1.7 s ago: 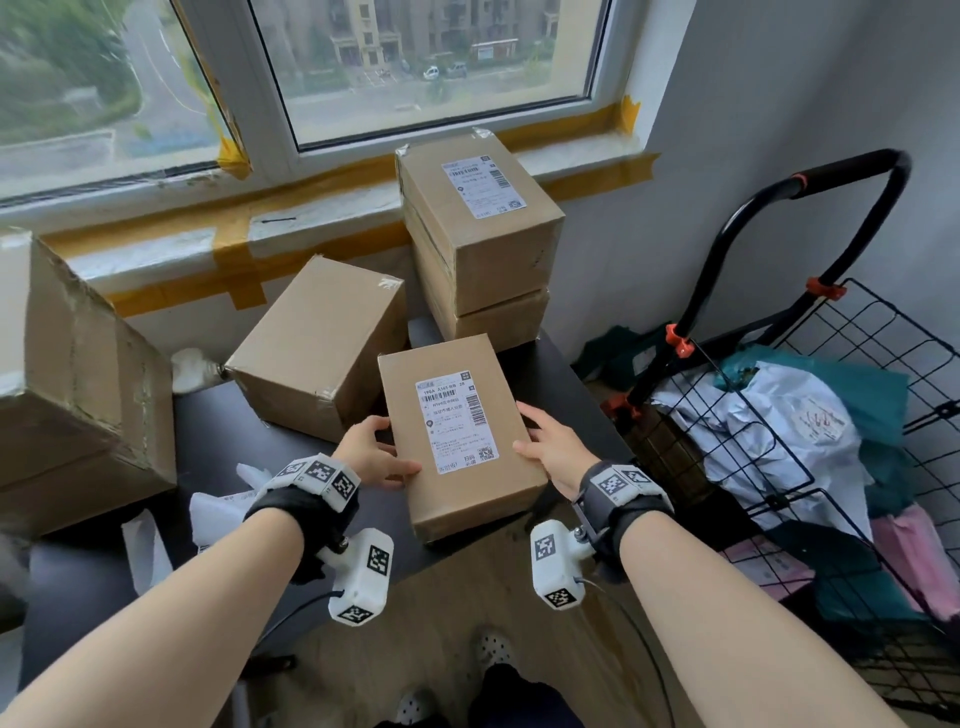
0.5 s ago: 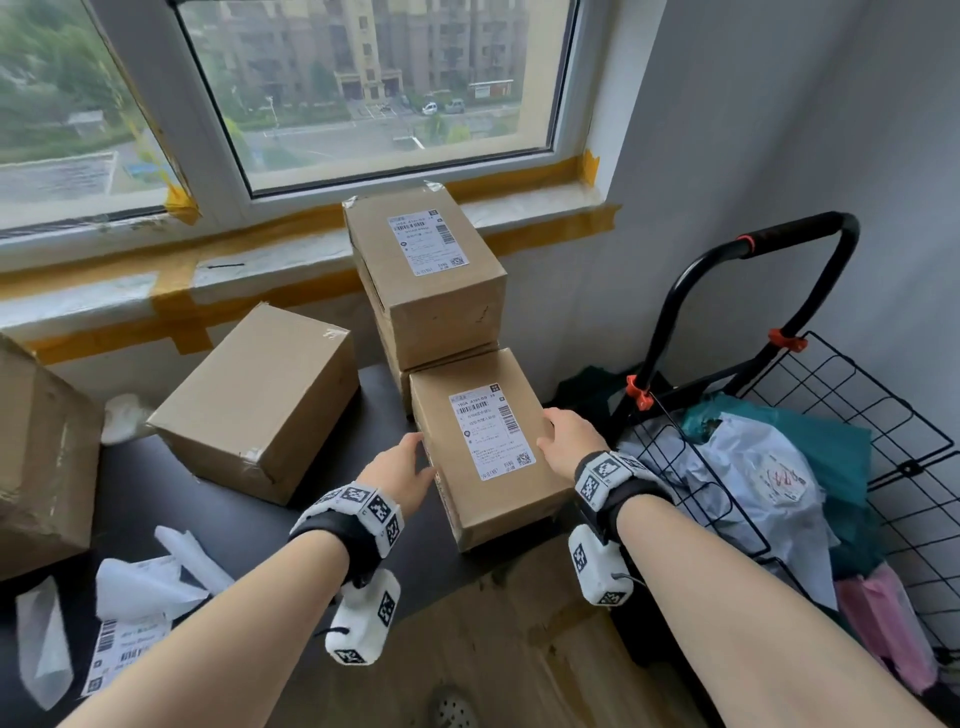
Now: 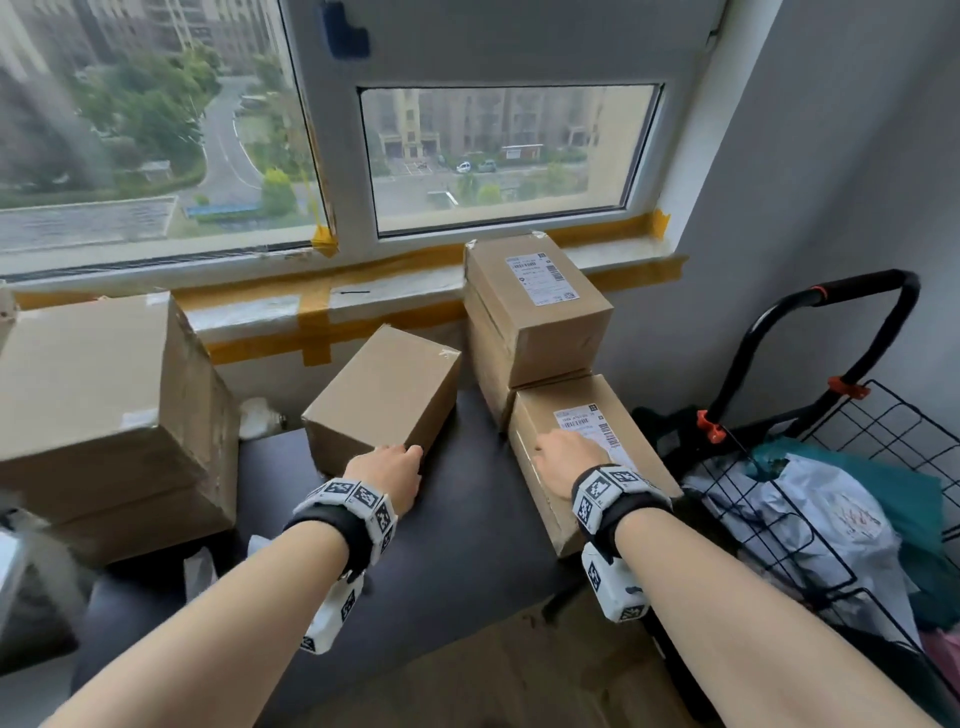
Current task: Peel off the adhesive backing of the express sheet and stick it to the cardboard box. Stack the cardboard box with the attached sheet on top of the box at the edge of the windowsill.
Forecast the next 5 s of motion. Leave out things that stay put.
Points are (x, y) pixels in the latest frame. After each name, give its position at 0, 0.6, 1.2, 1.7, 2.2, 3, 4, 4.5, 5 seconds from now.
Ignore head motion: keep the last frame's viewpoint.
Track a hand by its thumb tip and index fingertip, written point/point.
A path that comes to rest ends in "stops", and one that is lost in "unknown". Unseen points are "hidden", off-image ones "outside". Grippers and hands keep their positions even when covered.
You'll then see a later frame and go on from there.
taped cardboard box: (384, 398) (379, 400) (381, 406) (397, 435) (404, 443) (411, 436) stops
printed express label: hidden hidden hidden hidden hidden (290, 591) (290, 591) (290, 586) (267, 534)
left hand: (418, 467)/(412, 457) (316, 421)/(317, 401) (319, 419)/(313, 413) (350, 481)/(339, 447) (335, 484)/(334, 461) (190, 640)/(203, 629) (214, 681)/(227, 627) (205, 665)/(217, 615) (243, 593)/(228, 540)
right hand: (539, 450)/(541, 452) (401, 425)/(414, 401) (398, 429)/(432, 386) (426, 453)/(442, 401) (433, 436)/(440, 408) (284, 565)/(296, 552) (286, 654)/(281, 619) (273, 588)/(283, 586) (240, 529)/(241, 527)

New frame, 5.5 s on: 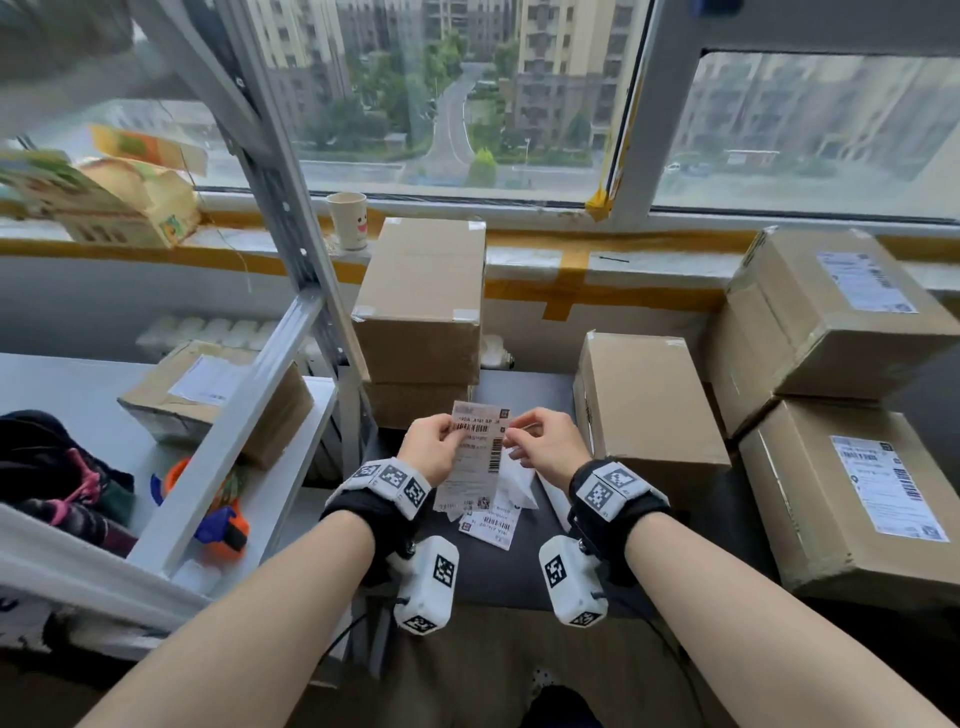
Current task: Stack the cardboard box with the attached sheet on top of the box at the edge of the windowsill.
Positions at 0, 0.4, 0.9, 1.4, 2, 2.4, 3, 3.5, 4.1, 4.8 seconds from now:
printed express label: (475, 453) (473, 423) (481, 419) (479, 421) (470, 473) (474, 473) (491, 458) (532, 458) (567, 435) (539, 427)
translucent label backing paper: hidden hidden hidden hidden hidden hidden (467, 463) (482, 496) (487, 496) (498, 468)
left hand: (465, 429)/(467, 438) (451, 428)/(452, 428) (442, 474)/(452, 452) (455, 459)/(457, 459) (469, 433)/(472, 454) (462, 438)/(473, 456) (464, 480)/(461, 489) (445, 525)/(450, 518) (445, 524)/(452, 518) (490, 442)/(491, 454)
right hand: (508, 428)/(509, 430) (489, 433)/(494, 433) (497, 425)/(500, 426) (499, 422)/(515, 407) (471, 449)/(465, 446) (473, 448)/(469, 448) (508, 444)/(509, 451) (569, 425)/(567, 428) (607, 399)/(604, 403) (562, 394)/(558, 398)

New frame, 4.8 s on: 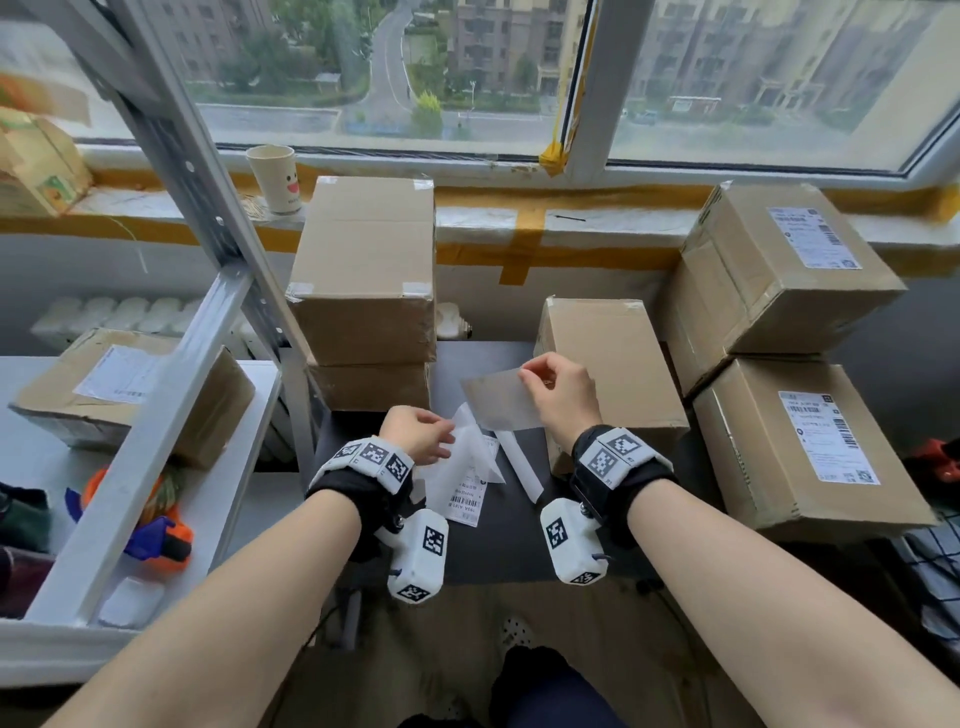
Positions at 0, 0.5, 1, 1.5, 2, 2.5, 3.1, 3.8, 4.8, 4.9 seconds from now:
printed express label: (502, 399) (495, 391) (522, 366) (602, 338) (639, 347) (636, 351) (629, 353) stops
left hand: (452, 423)/(454, 435) (472, 353)/(471, 382) (500, 373)/(496, 377) (565, 354)/(571, 353) (600, 367)/(597, 365) (595, 369)/(589, 365) (594, 381)/(598, 367) (599, 371)/(584, 328) (601, 398)/(582, 330) (600, 401)/(581, 330)
right hand: (525, 369)/(521, 373) (498, 373)/(494, 374) (518, 411)/(526, 404) (613, 349)/(616, 352) (640, 364)/(653, 360) (639, 367)/(653, 362) (638, 364)/(647, 359) (607, 357)/(602, 330) (619, 392)/(627, 342) (632, 391)/(638, 343)

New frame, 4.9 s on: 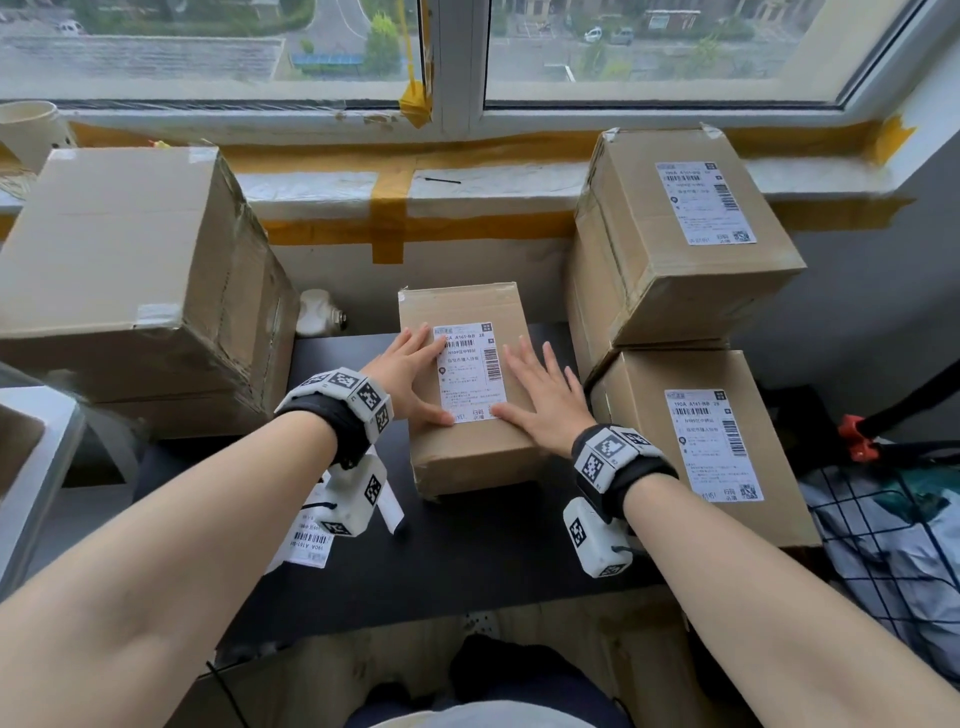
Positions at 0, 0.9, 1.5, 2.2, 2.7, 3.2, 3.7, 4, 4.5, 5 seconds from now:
taped cardboard box: (471, 386) (471, 386) (471, 386) (471, 386) (471, 385) (474, 364) (531, 433) (654, 526) (770, 453) (762, 429)
printed express label: (470, 371) (470, 371) (470, 371) (470, 371) (469, 373) (471, 353) (530, 421) (675, 498) (798, 422) (783, 396)
left hand: (454, 421)/(441, 331) (443, 433)/(425, 324) (445, 427)/(408, 329) (444, 428)/(419, 364) (439, 427)/(409, 380) (406, 391)/(403, 359) (420, 454)/(430, 393) (559, 530)/(561, 461) (700, 476)/(691, 417) (721, 461)/(696, 407)
right hand: (493, 406)/(505, 344) (443, 362)/(436, 324) (451, 440)/(443, 398) (487, 413)/(501, 369) (507, 400)/(537, 354) (545, 407)/(547, 354) (637, 506)/(651, 423) (795, 598)/(785, 501) (916, 503)/(881, 425) (899, 459)/(855, 390)

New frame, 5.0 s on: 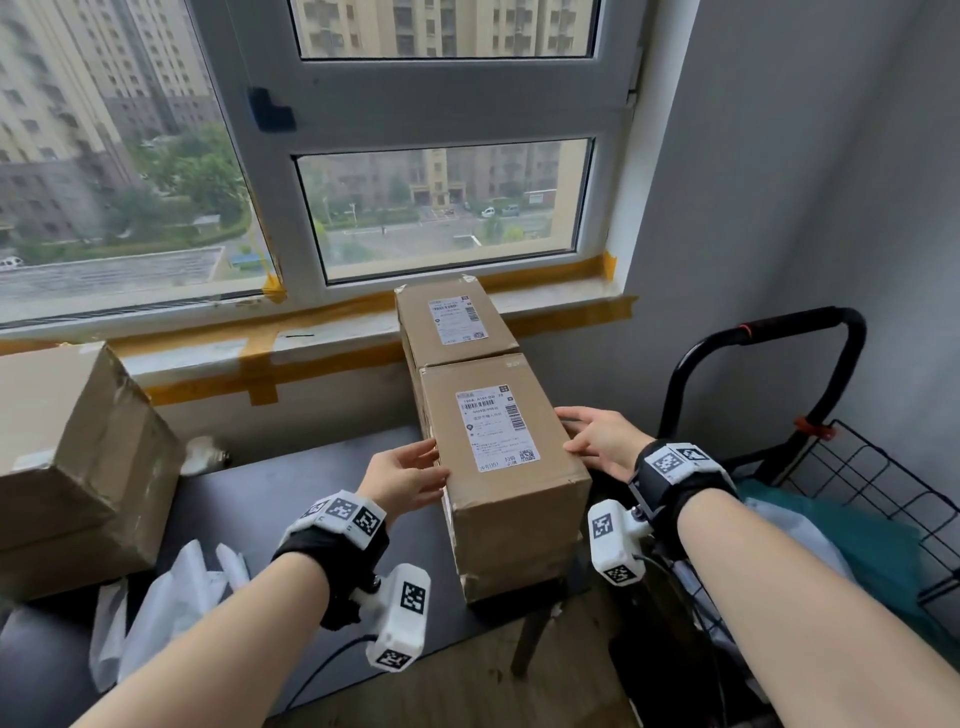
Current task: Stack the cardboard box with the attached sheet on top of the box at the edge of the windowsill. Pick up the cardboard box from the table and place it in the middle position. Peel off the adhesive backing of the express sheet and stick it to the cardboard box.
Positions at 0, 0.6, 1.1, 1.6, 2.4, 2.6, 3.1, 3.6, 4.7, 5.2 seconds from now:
plain cardboard box with taped corners: (53, 435) (53, 435) (53, 435) (53, 435) (39, 439) (67, 425) (236, 404) (307, 449) (319, 452) (319, 452)
left hand: (448, 474)/(441, 445) (359, 442)/(358, 435) (72, 454)/(80, 452) outside outside outside (135, 444)/(147, 426) (229, 494)/(237, 469) (171, 505)/(187, 485) (53, 640)/(79, 627)
right hand: (576, 452)/(551, 416) (492, 411)/(493, 396) (206, 428)/(223, 412) (35, 444)/(54, 419) (54, 446)/(72, 408) (73, 443)/(102, 396) (241, 440)/(271, 390) (323, 478)/(347, 437) (272, 487)/(281, 464) (160, 610)/(168, 586)

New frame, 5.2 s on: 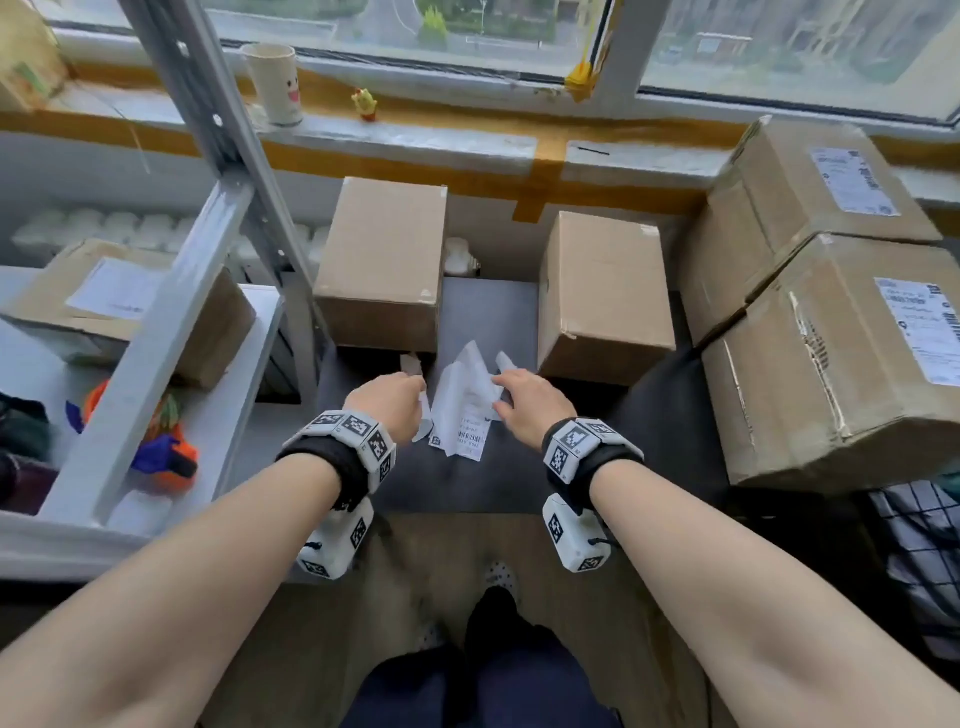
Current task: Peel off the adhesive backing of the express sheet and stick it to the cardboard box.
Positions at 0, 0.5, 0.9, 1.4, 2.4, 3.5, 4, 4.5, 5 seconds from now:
printed express label: (470, 432) (470, 432) (470, 432) (466, 435) (467, 394) (491, 317) (487, 311) stops
left hand: (417, 395)/(421, 389) (420, 465)/(428, 455) (430, 477)/(450, 442) (430, 462)/(433, 426) (452, 408)/(437, 388) (499, 297)/(495, 307) (489, 303)/(488, 309) (492, 309)/(494, 314) (497, 304)/(497, 312)
right hand: (497, 401)/(491, 380) (469, 447)/(461, 430) (461, 456)/(467, 416) (466, 452)/(469, 419) (492, 398)/(489, 400) (508, 327)/(484, 306) (497, 326)/(487, 312) (500, 314)/(494, 309) (504, 313)/(494, 308)

